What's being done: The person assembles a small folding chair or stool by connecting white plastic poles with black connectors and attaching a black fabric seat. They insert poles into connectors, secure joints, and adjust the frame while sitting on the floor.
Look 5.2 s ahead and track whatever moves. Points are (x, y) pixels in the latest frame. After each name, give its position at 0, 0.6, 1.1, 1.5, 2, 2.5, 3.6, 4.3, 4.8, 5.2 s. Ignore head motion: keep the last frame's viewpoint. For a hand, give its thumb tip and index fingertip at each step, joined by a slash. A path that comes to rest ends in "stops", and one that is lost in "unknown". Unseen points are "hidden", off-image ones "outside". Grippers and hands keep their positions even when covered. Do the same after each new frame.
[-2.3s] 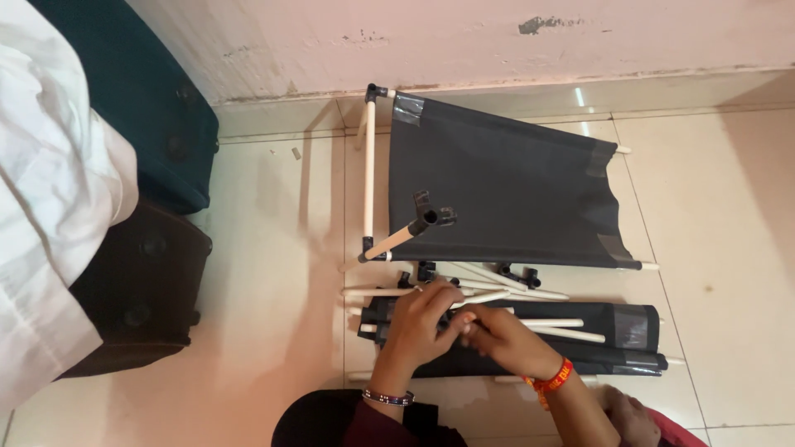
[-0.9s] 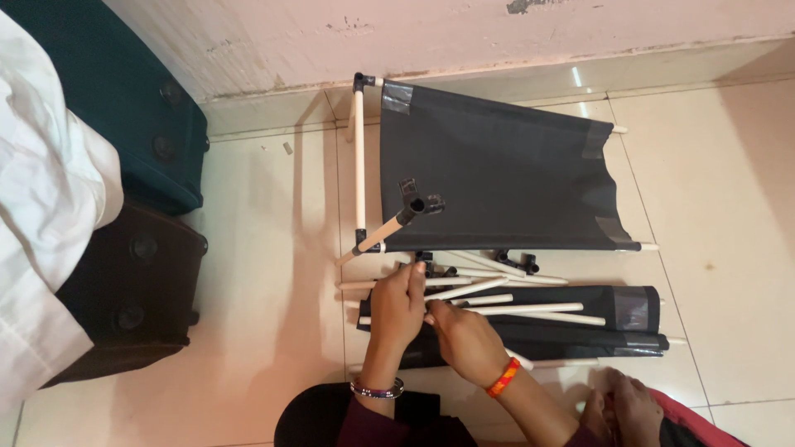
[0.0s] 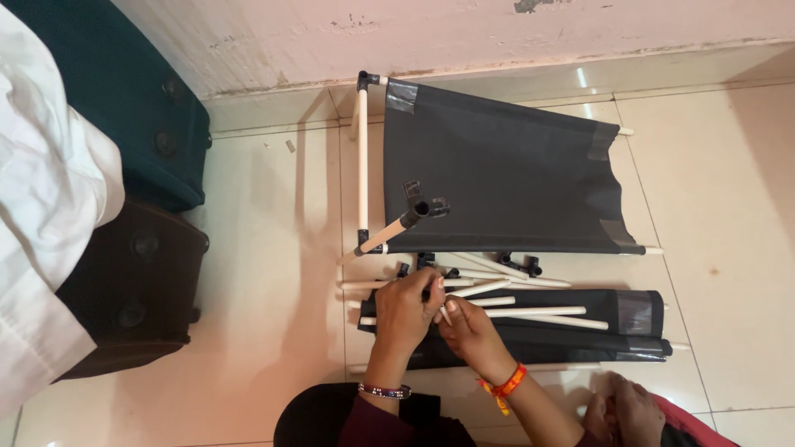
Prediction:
black fabric panel with rods: (499, 173) (499, 173) (499, 173) (499, 173) (499, 173) (499, 173) (493, 211) (499, 234) stops
white plastic pole: (463, 335) (464, 333) (494, 317) (519, 304) (505, 303) hidden hidden hidden hidden hidden
white plastic pole: (383, 235) (383, 235) (383, 235) (383, 235) (383, 235) (383, 235) (414, 228) (497, 290) (495, 308) (481, 311)
black plastic connector: (421, 209) (421, 209) (421, 209) (421, 209) (421, 209) (421, 209) (471, 200) (558, 295) (564, 326) (532, 334)
white plastic crossbar pole: (363, 160) (363, 160) (363, 160) (363, 160) (363, 160) (363, 160) (352, 165) (446, 199) (458, 221) (450, 216)
short white plastic pole: (349, 257) (349, 257) (349, 257) (349, 257) (349, 257) (349, 257) (308, 261) (360, 262) (362, 257) (362, 241)
short white plastic pole: (354, 120) (354, 120) (354, 120) (354, 120) (354, 120) (354, 120) (317, 122) (394, 121) (420, 156) (420, 142)
black plastic connector: (366, 243) (366, 243) (366, 243) (366, 243) (366, 243) (366, 243) (358, 238) (440, 269) (440, 280) (426, 270)
black plastic connector: (366, 79) (366, 79) (366, 79) (366, 79) (366, 79) (366, 79) (349, 95) (450, 129) (470, 165) (467, 162)
left hand: (444, 276)/(440, 277) (457, 294)/(443, 293) (443, 277)/(440, 275) (434, 282)/(419, 282) (436, 309)/(429, 286) (399, 271)/(388, 282) (366, 251)/(367, 236) (437, 282)/(443, 266) (437, 294)/(437, 265) (411, 260)/(432, 254)
right hand: (450, 301)/(440, 321) (444, 313)/(445, 327) (439, 318)/(442, 326) (470, 307)/(465, 295) (481, 312)/(466, 290) (427, 286)/(427, 263) (384, 283)/(384, 268) (452, 285)/(448, 263) (446, 289)/(452, 288) (434, 283)/(440, 285)

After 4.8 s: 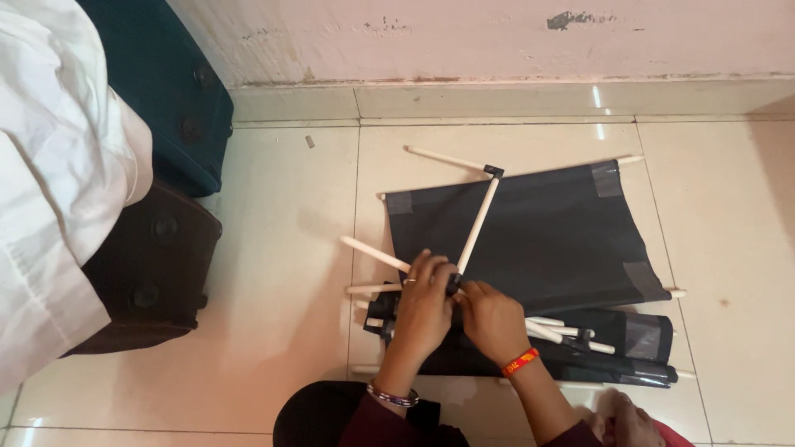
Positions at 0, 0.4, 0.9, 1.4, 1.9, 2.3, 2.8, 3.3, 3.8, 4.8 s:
white plastic pole: (509, 315) (496, 318) (485, 319) (461, 329) (470, 335) (479, 342) (497, 350) (495, 332) (504, 318) (528, 300)
black plastic connector: (581, 338) (550, 344) hidden hidden hidden (535, 387) (541, 375) (548, 363) (510, 336) (453, 296)
white plastic crossbar pole: (478, 226) (471, 221) (469, 224) (496, 233) (473, 242) (501, 222) (483, 228) (458, 229) (421, 216) (443, 197)
short white plastic pole: (379, 255) (380, 239) (378, 234) (387, 215) (385, 222) (375, 236) (382, 251) (376, 246) (325, 256) (393, 270)
short white plastic pole: (445, 159) (446, 145) (450, 143) (522, 140) (463, 163) (507, 113) (456, 132) (419, 159) (379, 174) (380, 146)
black plastic connector: (453, 283) (441, 272) (441, 276) (431, 275) (436, 287) (429, 289) (442, 299) (436, 289) (391, 272) (450, 262)
black plastic connector: (494, 171) (492, 168) (493, 172) (555, 187) (495, 200) (555, 159) (502, 172) (461, 185) (429, 179) (429, 137)
left hand: (450, 297)/(453, 268) (427, 261)/(447, 257) (423, 263)/(442, 271) (418, 259)/(434, 268) (439, 269)/(452, 266) (442, 266)/(451, 288) (469, 294)/(464, 303) (459, 278)/(457, 290) (417, 256)/(420, 272) (441, 259)/(454, 276)
right hand: (459, 293)/(465, 292) (447, 286)/(453, 288) (442, 286)/(446, 295) (435, 295)/(430, 296) (443, 304)/(442, 325) (441, 313)/(443, 304) (459, 324)/(455, 332) (453, 313)/(459, 311) (466, 306)/(470, 305) (557, 272)/(548, 275)

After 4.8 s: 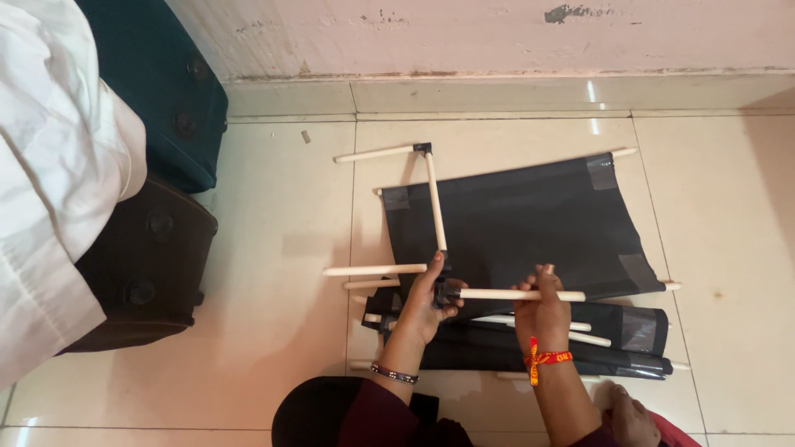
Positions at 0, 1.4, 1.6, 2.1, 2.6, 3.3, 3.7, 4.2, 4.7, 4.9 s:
black fabric panel with rods: (515, 233) (515, 233) (515, 233) (515, 233) (515, 233) (518, 221) (510, 230) (506, 244) (507, 267) (508, 266)
white plastic pole: (522, 296) (486, 334) (494, 332) (506, 327) (505, 320) (497, 312) stops
black plastic connector: (447, 292) (446, 301) (439, 291) (447, 301) (455, 309) hidden hidden hidden hidden hidden
left hand: (436, 255)/(448, 272) (463, 280)/(458, 290) (454, 269)/(451, 278) (425, 255)/(423, 270) (465, 323)/(460, 302) (463, 331)/(464, 313) (461, 322)/(457, 308) (441, 298)/(450, 280) (446, 295)/(448, 285) (451, 293)/(446, 282)
right hand: (551, 268)/(542, 270) (455, 310)/(455, 334) (454, 304)/(455, 307) (453, 314)/(463, 310) (470, 328)/(467, 300) (483, 293)/(480, 273) (490, 200)/(493, 178) (486, 217)/(494, 208) (483, 246)/(482, 240) (479, 244)/(477, 235)

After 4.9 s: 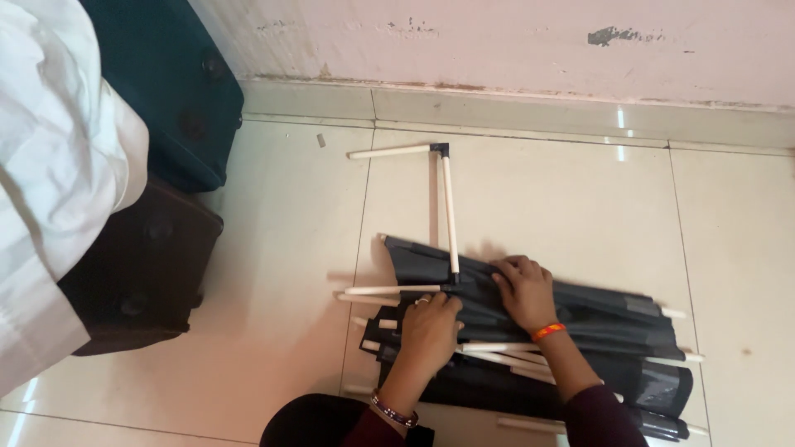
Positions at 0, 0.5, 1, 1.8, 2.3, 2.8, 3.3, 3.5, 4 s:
black fabric panel with rods: (524, 304) (527, 284) stops
white plastic crossbar pole: (451, 215) (458, 213) (546, 251) (564, 290) (568, 287) (572, 304) (536, 308) (535, 284) (434, 239)
short white plastic pole: (391, 289) (397, 286) (429, 271) (418, 268) (427, 276) (418, 273) (421, 277) (447, 287) (493, 303)
short white plastic pole: (389, 151) (395, 153) (536, 139) (618, 159) (595, 168) (641, 159) (573, 139) (552, 116) (440, 118)
black plastic connector: (452, 284) (460, 283) (488, 315) (467, 336) (480, 344) (460, 344) (454, 345) (475, 347) hidden
black plastic connector: (441, 148) (447, 149) (588, 181) (664, 233) (652, 222) (701, 247) (637, 246) (613, 194) (398, 132)
left hand: (460, 325)/(456, 313) (459, 307)/(442, 302) (471, 296)/(476, 298) (425, 290)/(447, 311) (436, 294)/(456, 314) (426, 290)/(443, 315) (429, 290)/(448, 311) (456, 296)/(449, 281) (482, 318)/(496, 319)
right hand: (494, 275)/(493, 264) (458, 267)/(465, 272) (494, 302)/(491, 302) (470, 321)/(461, 323) (468, 329)/(467, 327) (445, 343)/(441, 332) (443, 346)/(453, 337) (459, 340)/(472, 343) (472, 346)/(483, 330)

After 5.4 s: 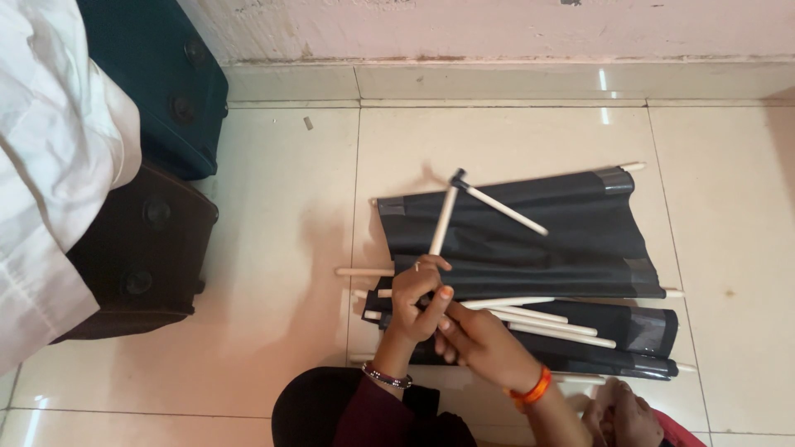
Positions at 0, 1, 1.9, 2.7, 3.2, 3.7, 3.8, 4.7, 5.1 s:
white plastic crossbar pole: (441, 230) (441, 221) (495, 244) (569, 260) (577, 217) (499, 264) (460, 259) (425, 279) (443, 301)
short white plastic pole: (507, 211) (511, 194) (637, 176) (658, 146) (601, 48) (469, 164) (443, 176) (562, 220) (545, 238)
black plastic connector: (429, 300) (429, 294) (412, 286) (439, 280) (454, 288) hidden hidden hidden hidden
black plastic connector: (458, 180) (461, 164) (565, 208) (701, 223) (666, 121) (528, 185) (475, 192) (527, 300) (521, 307)
left hand: (448, 285)/(435, 300) (447, 271)/(435, 287) (394, 254)/(405, 279) (463, 279)/(461, 281) (472, 295)/(461, 292) (464, 270)/(455, 262) (470, 270)/(470, 252) (471, 292)/(473, 286) (492, 318)/(474, 312)
right hand: (441, 319)/(436, 325) (444, 311)/(443, 315) (468, 273)/(456, 256) (520, 264)/(509, 266) (548, 238)/(513, 257) (490, 287)/(466, 304) (460, 304)/(442, 314) (545, 260)/(530, 285) (534, 282)/(534, 295)

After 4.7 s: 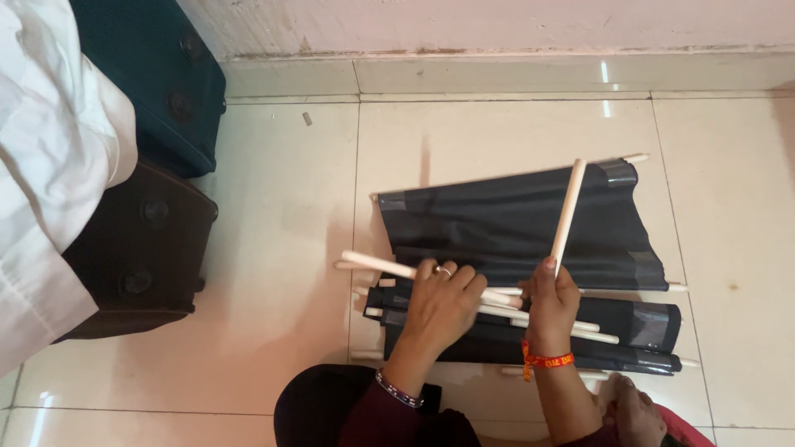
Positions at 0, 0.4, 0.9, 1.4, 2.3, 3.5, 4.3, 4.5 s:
white plastic crossbar pole: (429, 276) (447, 299) (457, 241) (394, 272) (373, 259) (327, 270) (381, 221) (437, 199)
short white plastic pole: (568, 217) (550, 235) (568, 249) (539, 264) (472, 387) (454, 291) (552, 240) (563, 229)
black plastic connector: (532, 298) (525, 305) (517, 312) (485, 308) (466, 304) (439, 320) (508, 276) (498, 274)
left hand: (475, 290)/(476, 284) (495, 316)/(478, 309) (474, 273)/(452, 248) (405, 256)/(427, 290) (409, 252)/(424, 286) (334, 261)/(364, 294) (408, 213)/(417, 230) (454, 216)/(451, 212)
right hand: (550, 257)/(534, 282) (539, 280)/(539, 293) (548, 277)/(531, 291) (492, 290)/(487, 297) (458, 301)/(454, 300) (473, 303)/(449, 324) (499, 272)/(501, 267) (501, 268)/(501, 261)

